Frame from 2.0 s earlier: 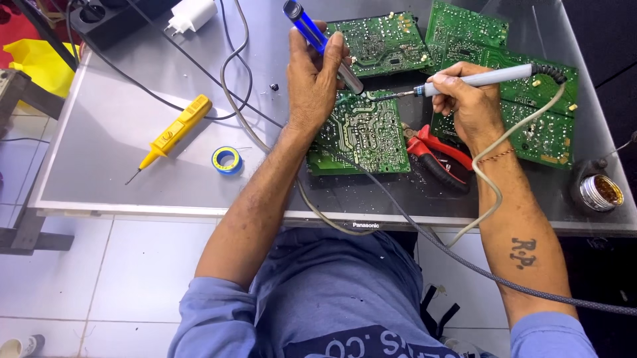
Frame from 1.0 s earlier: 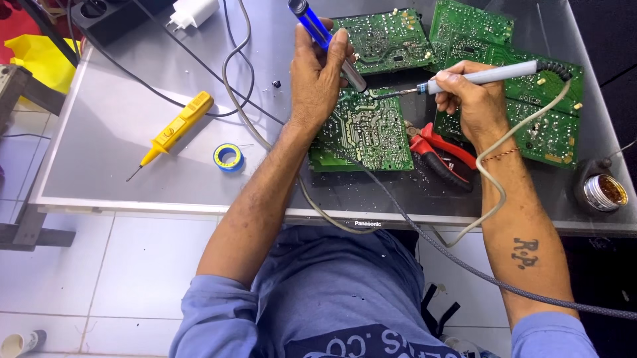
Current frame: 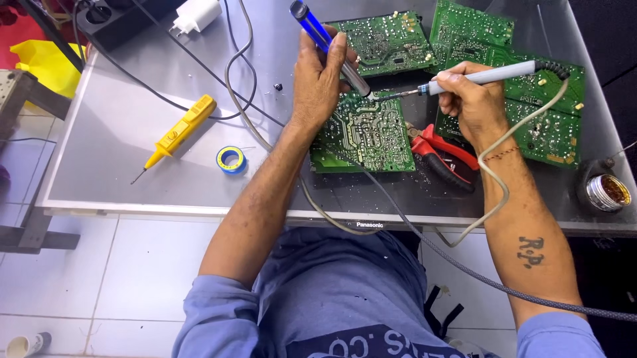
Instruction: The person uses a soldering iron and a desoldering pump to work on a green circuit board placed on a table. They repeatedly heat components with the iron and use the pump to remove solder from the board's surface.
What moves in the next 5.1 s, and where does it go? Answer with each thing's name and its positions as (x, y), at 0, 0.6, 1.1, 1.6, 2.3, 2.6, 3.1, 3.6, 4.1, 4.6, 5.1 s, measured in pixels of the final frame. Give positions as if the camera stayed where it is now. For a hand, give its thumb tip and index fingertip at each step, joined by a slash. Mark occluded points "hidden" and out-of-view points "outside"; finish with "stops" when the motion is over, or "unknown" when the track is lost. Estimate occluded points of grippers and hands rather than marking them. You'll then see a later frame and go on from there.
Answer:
blue desoldering pump: (331, 50) (323, 35) (324, 2) outside outside outside (305, 7) (307, 6) outside outside outside
grey soldering iron: (478, 78) (500, 69) (481, 66) (464, 63) (468, 57) (472, 53) (473, 44) (472, 63) (479, 57) (479, 55) (471, 62)
left hand: (338, 39)/(335, 34) (330, 16)/(327, 12) outside outside outside outside (318, 5)/outside (319, 6)/outside outside outside outside
right hand: (439, 76)/(440, 82) (457, 65)/(455, 66) unknown

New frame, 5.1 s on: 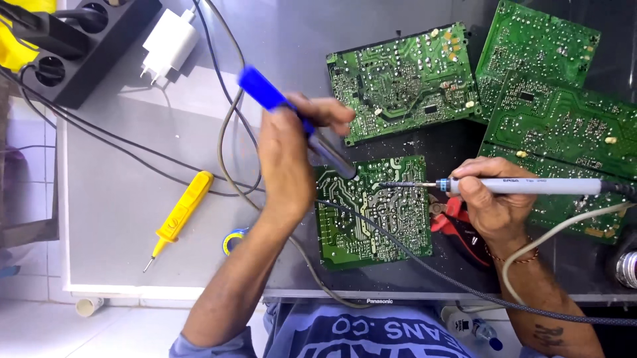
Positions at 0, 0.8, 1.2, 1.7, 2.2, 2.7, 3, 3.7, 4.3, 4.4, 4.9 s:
blue desoldering pump: (302, 124) (318, 141) (314, 142) (307, 143) (312, 143) (311, 142) (297, 140) (309, 137) (307, 131) (298, 123) (305, 92)
grey soldering iron: (513, 186) (501, 180) (502, 187) (504, 188) (504, 194) (501, 205) (496, 208) (516, 200) (525, 191) (528, 188) (531, 167)
small green circuit board: (373, 211) (373, 211) (373, 211) (373, 211) (373, 211) (373, 211) (373, 211) (373, 205) (375, 191) stops
left hand: (279, 111)/(311, 112) (332, 129)/(329, 127) (328, 130)/(323, 127) (321, 130)/(317, 124) (329, 134)/(321, 126) (331, 137)/(321, 127) (314, 130)/(310, 130) (333, 161)/(323, 151) (337, 142)/(315, 127) (332, 133)/(308, 127) (335, 76)/(321, 55)
right hand: (465, 179)/(461, 174) (449, 172)/(446, 172) (450, 177)/(448, 176) (451, 178)/(450, 177) (450, 185)/(448, 182) (450, 193)/(447, 184) (444, 194)/(442, 188) (465, 186)/(461, 178) (475, 176)/(470, 169) (477, 172)/(472, 165) (476, 155)/(469, 145)

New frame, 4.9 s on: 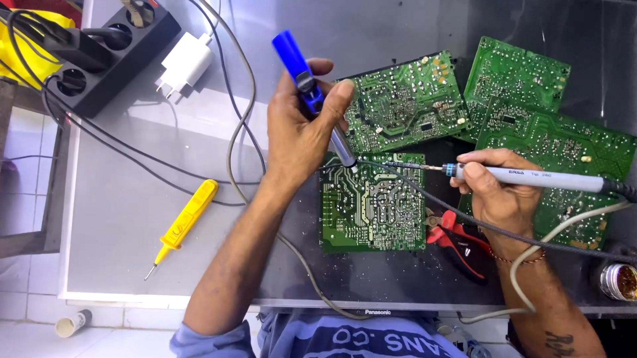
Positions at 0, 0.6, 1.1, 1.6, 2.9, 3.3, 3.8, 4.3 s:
blue desoldering pump: (317, 101) (307, 107) (307, 109) (306, 111) stops
grey soldering iron: (518, 176) (490, 173) (482, 173) (476, 175) (472, 181) stops
left hand: (345, 87)/(331, 70) (331, 89)/(321, 80) (332, 95)/(315, 81) (345, 98)/(324, 82) (340, 101)/(319, 84) stops
right hand: (468, 165)/(462, 157) (453, 161)/(447, 157) (442, 162)/(437, 157) (429, 164)/(428, 159) (425, 167)/(426, 163) stops

